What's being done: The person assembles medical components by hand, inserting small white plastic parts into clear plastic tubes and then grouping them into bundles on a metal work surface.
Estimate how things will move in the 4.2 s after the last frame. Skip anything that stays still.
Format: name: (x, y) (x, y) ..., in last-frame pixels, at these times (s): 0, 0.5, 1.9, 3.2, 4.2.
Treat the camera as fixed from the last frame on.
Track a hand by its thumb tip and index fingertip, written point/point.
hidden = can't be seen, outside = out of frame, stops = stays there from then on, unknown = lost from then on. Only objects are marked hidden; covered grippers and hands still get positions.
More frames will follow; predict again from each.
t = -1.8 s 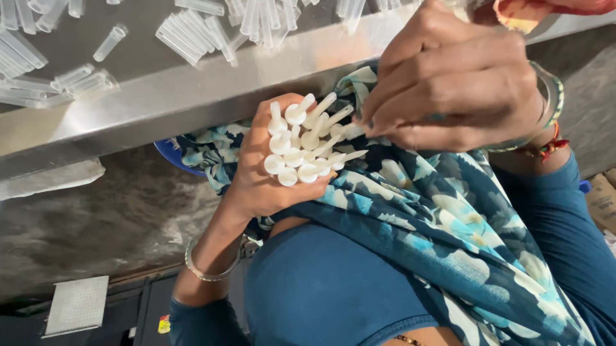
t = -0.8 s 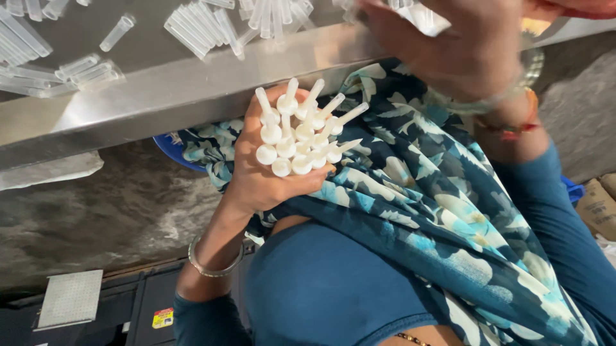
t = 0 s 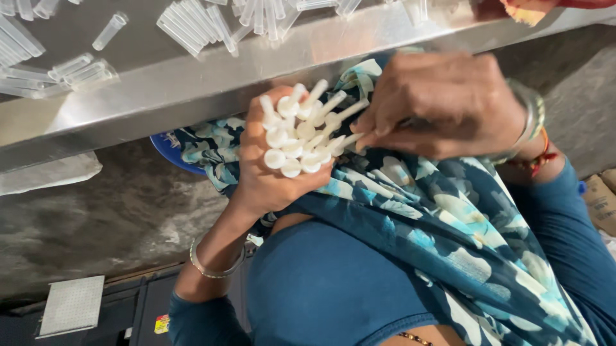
bundle of white plastic nozzle parts: (300, 136) (296, 131) (303, 130) (314, 123) (313, 124)
clear plastic tube: (353, 109) (348, 102) (353, 99) (350, 95) (351, 93)
clear plastic tube: (352, 138) (351, 132) (358, 127) (355, 119) (356, 116)
left hand: (330, 168)/(296, 103) (326, 164)/(285, 97) (331, 158)/(297, 96) (338, 152)/(296, 87) (337, 146)/(296, 90)

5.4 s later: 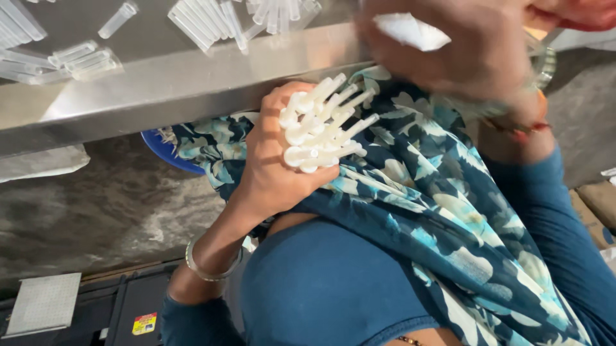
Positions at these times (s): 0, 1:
clear plastic tube: (347, 150) (339, 159)

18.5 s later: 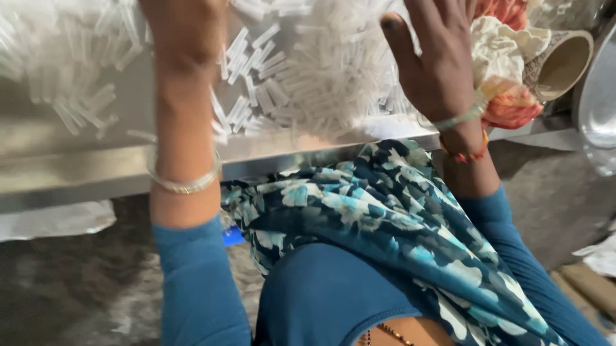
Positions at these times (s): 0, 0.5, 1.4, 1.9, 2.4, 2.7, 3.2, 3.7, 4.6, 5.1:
bundle of white plastic nozzle parts: hidden (335, 142) (329, 163) (312, 175) (303, 183) (305, 186) (310, 188) (305, 186) (308, 189) (309, 193)
clear plastic tube: hidden hidden hidden hidden hidden (365, 161) (355, 168) (346, 174) (350, 180) (352, 183)
left hand: (287, 43)/outside (355, 175)/(341, 119) (355, 193)/(341, 139) (335, 199)/(318, 151) (328, 202)/(304, 160) (330, 204)/(309, 162) (332, 202)/(311, 165) (329, 202)/(307, 162) (330, 204)/(312, 163) (328, 208)/(315, 167)
right hand: (386, 15)/outside (364, 150)/(377, 134) (368, 175)/(370, 141) (378, 140)/(381, 132) (381, 134)/(379, 127) (375, 163)/(380, 153) (370, 178)/(370, 175) (387, 125)/(379, 120) unknown

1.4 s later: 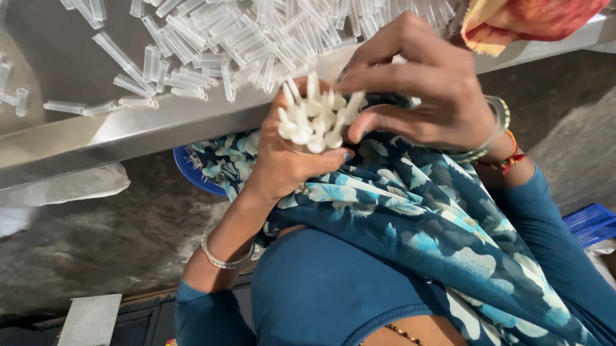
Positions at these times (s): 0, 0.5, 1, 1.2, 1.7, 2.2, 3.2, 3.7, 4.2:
bundle of white plastic nozzle parts: (313, 119) (295, 135) (286, 144) (289, 148) (295, 150) (289, 148) (293, 151) (296, 156) (301, 158)
clear plastic tube: hidden hidden hidden (349, 115) (343, 125) (339, 132) (344, 138) (347, 142) (355, 148)
clear plastic tube: hidden hidden hidden hidden hidden hidden (333, 124) (338, 130) (347, 135)
left hand: (346, 155)/(327, 87) (325, 162)/(301, 105) (318, 166)/(285, 117) (321, 168)/(291, 120) (326, 165)/(294, 122) (320, 166)/(289, 119) (322, 168)/(295, 121) (321, 172)/(298, 125) (327, 173)/(307, 133)
right hand: (351, 134)/(348, 88) (370, 85)/(370, 73) (374, 76)/(366, 66) (363, 117)/(368, 103) (361, 136)/(359, 133) (381, 62)/(367, 57) unknown

